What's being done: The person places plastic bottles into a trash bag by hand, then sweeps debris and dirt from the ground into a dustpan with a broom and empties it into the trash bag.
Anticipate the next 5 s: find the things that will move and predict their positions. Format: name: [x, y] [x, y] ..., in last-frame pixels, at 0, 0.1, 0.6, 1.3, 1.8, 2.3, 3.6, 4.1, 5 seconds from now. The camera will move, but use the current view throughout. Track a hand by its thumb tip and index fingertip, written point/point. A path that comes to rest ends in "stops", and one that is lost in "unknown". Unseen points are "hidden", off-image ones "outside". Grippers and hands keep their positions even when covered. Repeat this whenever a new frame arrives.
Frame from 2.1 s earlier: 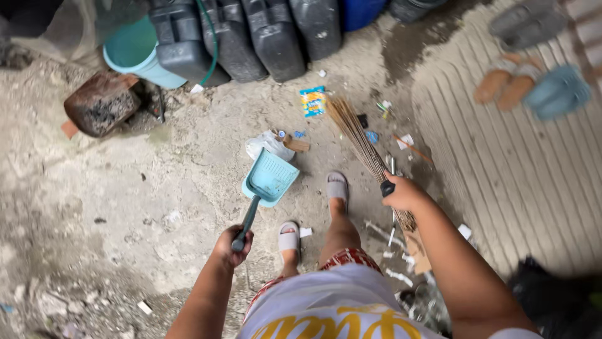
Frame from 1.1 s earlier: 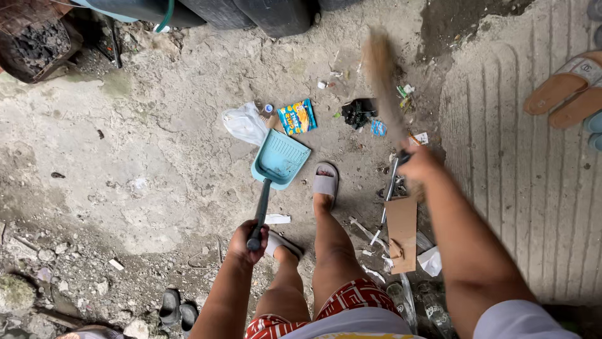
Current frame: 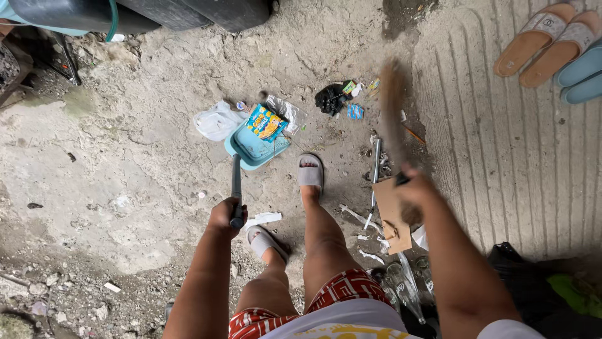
light blue dustpan with dark handle: [252, 145] [252, 144] [241, 169] [244, 183] [257, 180] [260, 179] [249, 195] [221, 193] [202, 202]
stick broom: [395, 137] [358, 160] [352, 169] [363, 214] [394, 213] [387, 226] [371, 213] [277, 254] [261, 213]
blue and yellow snack wrapper: [266, 123] [266, 123] [235, 171] hidden hidden hidden [226, 243] [183, 237] [134, 258]
orange stick: [414, 134] [414, 134] [414, 134] [414, 134] [381, 137] [275, 173] [275, 173] [259, 159] [224, 129]
silver metal rod: [376, 168] [376, 168] [376, 168] [350, 168] [334, 168] [301, 180] stops
crumpled black plastic: [331, 98] [326, 99] [303, 127] [241, 175] [253, 174] [254, 174] [246, 191] [221, 187] hidden
small cardboard scrap: [262, 128] [262, 128] [262, 128] [262, 128] [262, 128] [262, 128] [262, 128] [262, 128] [221, 163]
silver foil wrapper: [284, 112] [284, 112] [284, 112] [284, 112] [284, 112] [284, 112] [284, 112] [284, 112] [241, 163]
left hand: [236, 198]/[240, 202] [236, 192]/[240, 195] [205, 188]/[212, 188] [222, 200]/[227, 201] [233, 200]/[237, 200] [242, 200]/[243, 201] [211, 222]/[218, 222] [211, 220]/[215, 221] [171, 253]/[178, 243]
right hand: [391, 196]/[400, 170] [371, 218]/[377, 187] [349, 221]/[358, 195] [341, 264]/[359, 237] [372, 262]/[394, 235] [369, 280]/[390, 253] [360, 270]/[377, 239] [302, 320]/[305, 275] [282, 277]/[288, 231]

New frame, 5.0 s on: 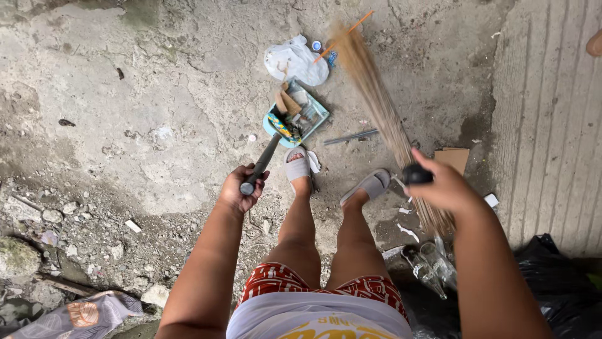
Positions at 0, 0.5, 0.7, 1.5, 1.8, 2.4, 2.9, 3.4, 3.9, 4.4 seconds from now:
light blue dustpan with dark handle: [293, 121] [258, 120] [262, 119] [258, 125] [261, 126] [306, 133] [471, 189] outside outside outside
stick broom: [388, 124] [306, 158] [349, 140] [410, 147] [362, 147] [394, 208] outside outside outside outside
blue and yellow snack wrapper: [280, 126] [248, 126] [253, 125] [252, 125] [257, 127] [300, 131] [476, 188] outside outside outside
white plastic bag: [294, 62] [262, 95] [271, 97] [277, 107] [282, 110] [322, 105] [465, 143] outside outside outside
orange stick: [343, 37] [277, 79] [285, 42] [341, 59] [352, 52] [342, 78] [446, 131] stops
small cardboard scrap: [287, 101] [245, 101] [246, 99] [251, 98] [257, 99] [308, 86] [495, 129] outside outside outside
small blue wrapper: [330, 58] [336, 152] [339, 153] [339, 153] [339, 153] [339, 153] [339, 153] [339, 153] hidden hidden
blue and white bottle cap: [316, 45] hidden hidden hidden hidden hidden [416, 142] [528, 246] hidden hidden
left hand: [251, 169]/[255, 163] [254, 138]/[260, 144] [243, 161]/[249, 162] [242, 169]/[247, 169] [255, 164]/[258, 167] [256, 195]/[257, 194] [352, 211]/[352, 201] outside outside outside
right hand: [404, 194]/[411, 149] [340, 215]/[333, 176] [385, 209]/[382, 165] [420, 217]/[429, 179] [366, 208]/[371, 186] [419, 295]/[419, 241] outside outside outside outside

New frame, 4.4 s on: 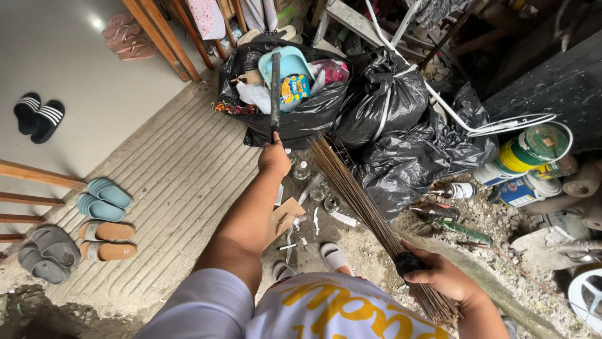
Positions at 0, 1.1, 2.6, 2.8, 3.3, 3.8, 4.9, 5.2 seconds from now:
light blue dustpan with dark handle: [282, 72] [187, 151] outside outside outside outside outside outside
stick broom: [370, 215] [324, 196] [344, 259] [348, 276] [352, 293] [325, 284] [276, 302] outside
long cardboard piece: [284, 218] [284, 218] [284, 218] [284, 218] [284, 218] [284, 218] [284, 218] [256, 330]
left hand: [284, 159]/[272, 132] [222, 297]/[222, 277] outside outside outside outside outside outside
right hand: [408, 279]/[402, 243] [351, 215]/[339, 197] [375, 283]/[360, 259] [379, 302]/[367, 280] [385, 319]/[373, 294] [361, 307]/[345, 284] [312, 303]/[294, 288] outside

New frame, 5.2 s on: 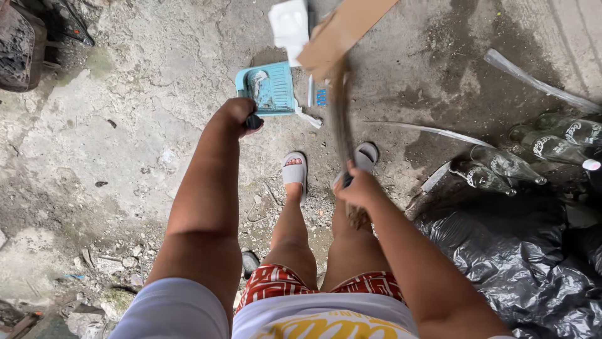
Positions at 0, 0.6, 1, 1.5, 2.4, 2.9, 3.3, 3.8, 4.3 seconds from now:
light blue dustpan with dark handle: [263, 91] [250, 108] [252, 116] [262, 120] [308, 136] outside hidden outside outside
stick broom: [343, 137] [368, 149] [307, 163] [315, 113] [379, 234] outside outside outside outside
long cardboard piece: [346, 30] [301, 50] [301, 50] [293, 66] [315, 111] [600, 156] outside outside outside
silver metal rod: [310, 87] [310, 87] hidden hidden [360, 46] outside outside outside outside
small blue wrapper: [321, 97] [321, 97] [246, 118] [250, 124] hidden hidden hidden hidden hidden
white paper strip: [308, 116] [308, 116] [299, 110] [289, 103] hidden hidden hidden hidden hidden
left hand: [254, 105]/[256, 107] [228, 129]/[229, 129] [236, 138]/[238, 138] [248, 136]/[253, 138] [238, 200]/[244, 204] [535, 235]/[511, 247] outside outside outside
right hand: [341, 194]/[352, 163] [352, 207]/[365, 184] [327, 229]/[335, 189] [325, 178]/[330, 143] outside/[396, 281] outside outside outside outside

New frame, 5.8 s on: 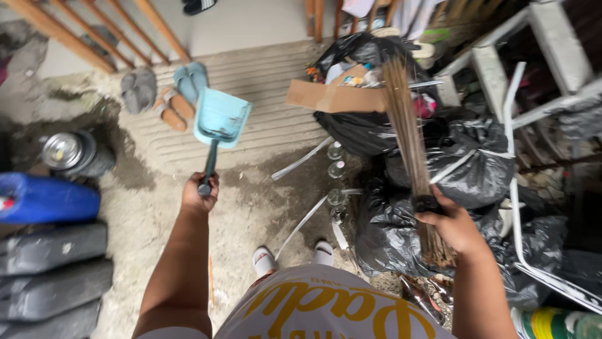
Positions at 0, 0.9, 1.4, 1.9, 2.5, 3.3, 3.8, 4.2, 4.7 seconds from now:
light blue dustpan with dark handle: [220, 121] [241, 158] [171, 259] outside outside outside outside outside [186, 334]
stick broom: [412, 155] [321, 175] [263, 204] [192, 261] [129, 282] [165, 303] [195, 254] [231, 308] [220, 278]
white plastic container: [173, 311] [173, 311] [173, 311] [173, 311] [173, 311] outside [221, 314] [225, 316] [210, 305]
orange stick: [212, 278] [212, 278] [212, 278] [212, 278] [212, 278] [212, 278] [212, 278] [209, 321] [200, 290]
left hand: [204, 171]/[213, 171] [214, 228]/[226, 228] [177, 315]/[188, 309] outside outside outside outside outside/[215, 337] outside
right hand: [420, 217]/[429, 190] [358, 216]/[351, 188] [297, 229]/[290, 204] [229, 275]/[224, 250] [152, 264]/[142, 259] [178, 275]/[169, 280] [218, 255]/[208, 240] [255, 304]/[246, 290] [250, 264]/[234, 255]

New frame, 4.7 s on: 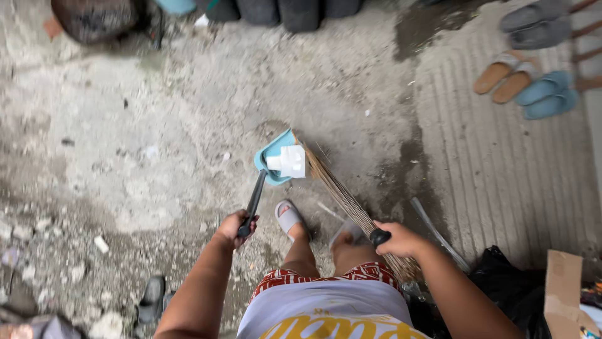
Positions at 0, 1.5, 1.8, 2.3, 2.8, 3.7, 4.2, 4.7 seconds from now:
light blue dustpan with dark handle: [277, 159] outside outside outside [529, 191] [323, 162] [319, 169] [317, 169]
stick broom: [350, 205] outside outside outside outside [390, 187] [388, 206] [407, 211]
white plastic container: [290, 161] outside outside outside outside hidden hidden hidden
orange stick: [295, 137] outside outside outside outside stops
left hand: [247, 211]/[254, 216] outside outside outside [425, 236]/[428, 232] [293, 197]/[298, 201] stops
right hand: [379, 252]/[376, 219] outside outside outside outside [383, 224]/[395, 212] [381, 241]/[389, 231] [396, 239]/[399, 234]

